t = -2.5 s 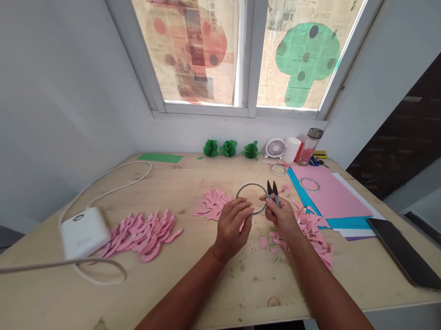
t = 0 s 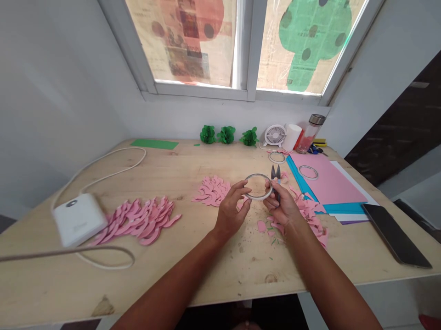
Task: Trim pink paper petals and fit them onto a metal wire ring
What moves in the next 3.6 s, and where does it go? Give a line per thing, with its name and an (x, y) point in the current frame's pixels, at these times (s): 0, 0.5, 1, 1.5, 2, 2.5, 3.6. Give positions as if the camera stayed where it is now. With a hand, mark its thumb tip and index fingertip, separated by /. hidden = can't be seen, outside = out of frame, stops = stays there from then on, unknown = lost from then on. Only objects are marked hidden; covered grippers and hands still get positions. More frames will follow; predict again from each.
thin white tape ring: (258, 186) (259, 187) (257, 187) (255, 185) (248, 180) (244, 180) (243, 181)
small blue-handled thread snips: (276, 179) (277, 178) (277, 178) (275, 179) (278, 178) (269, 185) (271, 185)
right hand: (271, 181)/(267, 186) (274, 181)/(269, 186) (271, 185)/(267, 184) (266, 191)/(270, 194) (265, 186)/(265, 186) (260, 191)/(258, 186) (263, 188)/(263, 188)

